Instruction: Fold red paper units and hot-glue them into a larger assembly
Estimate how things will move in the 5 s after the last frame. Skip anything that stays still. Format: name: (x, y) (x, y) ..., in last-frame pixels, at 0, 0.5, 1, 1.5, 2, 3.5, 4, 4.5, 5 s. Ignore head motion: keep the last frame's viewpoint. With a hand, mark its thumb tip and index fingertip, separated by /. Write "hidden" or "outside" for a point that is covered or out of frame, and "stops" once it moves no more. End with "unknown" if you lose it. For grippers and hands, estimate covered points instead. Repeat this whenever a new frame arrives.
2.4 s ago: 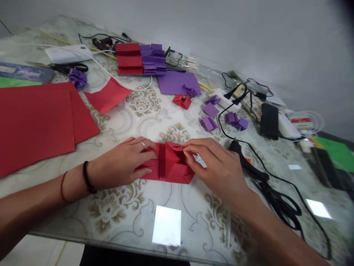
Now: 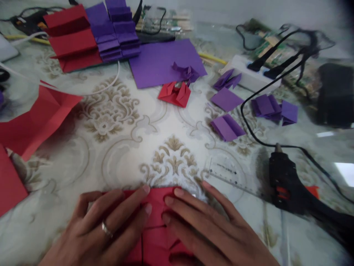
left hand: (134, 246)/(150, 212) (147, 254)/(154, 212) (148, 256)/(153, 213) (145, 260)/(169, 237) outside/(169, 236) (147, 264)/(168, 238) (146, 263)/(168, 237) (147, 264)/(168, 237) (146, 263)/(166, 221)
right hand: (176, 252)/(164, 221) (172, 257)/(163, 221) (173, 257)/(164, 223) (184, 263)/(168, 227) outside/(177, 232) (193, 248)/(172, 210) (213, 244)/(178, 228) (208, 260)/(171, 245) (207, 262)/(166, 242)

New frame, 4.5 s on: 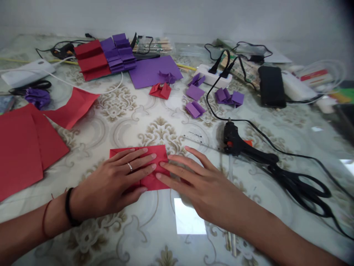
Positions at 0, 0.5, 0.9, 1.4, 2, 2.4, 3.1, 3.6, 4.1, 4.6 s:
folded red paper box unit: (141, 168) (140, 169) (139, 170) (139, 169) (139, 169) (139, 169) (139, 168) (138, 177) (139, 177) (156, 212)
left hand: (144, 185)/(157, 170) (144, 185)/(155, 157) (143, 180)/(148, 170) (143, 179)/(153, 171) (142, 178)/(155, 170) (140, 179)/(155, 170) (139, 180)/(158, 174) (135, 177)/(144, 149) (138, 176)/(126, 136) (155, 204)/(151, 198)
right hand: (182, 182)/(159, 177) (182, 184)/(156, 176) (176, 185)/(156, 177) (176, 183)/(158, 173) (180, 181)/(160, 176) (178, 184)/(163, 178) (183, 191)/(171, 194) (185, 171)/(173, 167) (174, 162)/(179, 174) unknown

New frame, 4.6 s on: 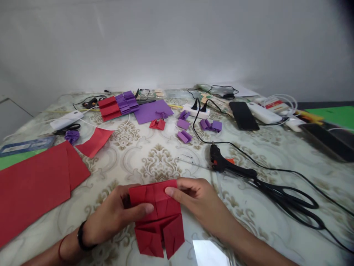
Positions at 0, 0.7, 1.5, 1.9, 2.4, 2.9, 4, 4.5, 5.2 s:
folded red paper box unit: (158, 217) (153, 227) (157, 225) (158, 231) (155, 240) (154, 226) (153, 224) (153, 223) (151, 203)
left hand: (156, 207)/(155, 209) (154, 203)/(150, 213) (150, 195)/(141, 212) (155, 207)/(140, 219) (155, 215)/(142, 224) (150, 201)/(147, 201) (125, 170)/(122, 171) (143, 220)/(150, 202) (138, 209)/(140, 207)

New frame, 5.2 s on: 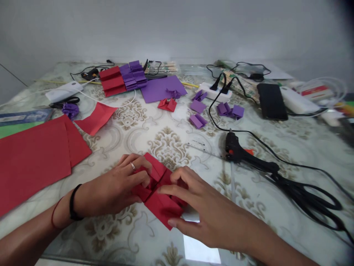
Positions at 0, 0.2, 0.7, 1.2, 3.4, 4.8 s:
folded red paper box unit: (156, 188) (158, 182) (161, 179) (161, 176) (156, 181) (156, 180)
left hand: (141, 191)/(144, 190) (143, 183)/(141, 186) (144, 180)/(143, 185) (143, 180)/(146, 183) (139, 186)/(155, 183) (151, 185)/(160, 178)
right hand: (171, 216)/(161, 199) (171, 196)/(165, 190) (177, 188)/(169, 179) (190, 170)/(175, 163) (178, 188)/(165, 187) (163, 189)/(155, 181)

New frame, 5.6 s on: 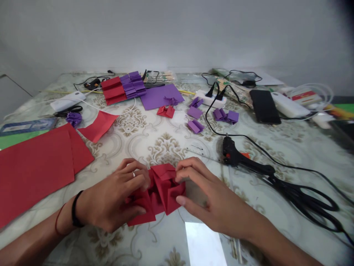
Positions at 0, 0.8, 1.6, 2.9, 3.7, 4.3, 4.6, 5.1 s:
folded red paper box unit: (154, 194) (164, 189) (161, 183) (163, 173) (165, 177) stops
left hand: (143, 205)/(142, 200) (155, 205)/(152, 209) (155, 220)/(150, 201) (143, 193)/(146, 174) (140, 199)/(147, 176) (140, 199)/(141, 178) (140, 198)/(141, 178) (141, 200)/(144, 175)
right hand: (179, 193)/(177, 186) (192, 168)/(179, 159) (193, 172)/(179, 160) (192, 173)/(181, 153) (179, 214)/(176, 172) (181, 204)/(175, 170) (182, 202)/(176, 168) (179, 205)/(173, 161)

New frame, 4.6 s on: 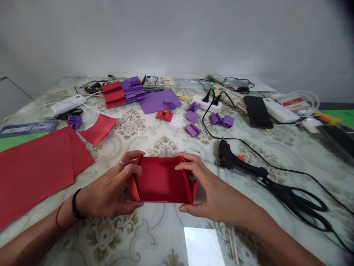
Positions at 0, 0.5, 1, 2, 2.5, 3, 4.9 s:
left hand: (139, 200)/(140, 180) (141, 201)/(143, 177) (150, 212)/(158, 170) (150, 199)/(167, 186) (152, 209)/(163, 175) (148, 204)/(158, 166) (96, 136)/(93, 130)
right hand: (180, 204)/(174, 171) (178, 207)/(172, 163) (163, 222)/(160, 168) (170, 187)/(167, 186) (173, 190)/(170, 179) (176, 198)/(165, 180) (178, 184)/(168, 177)

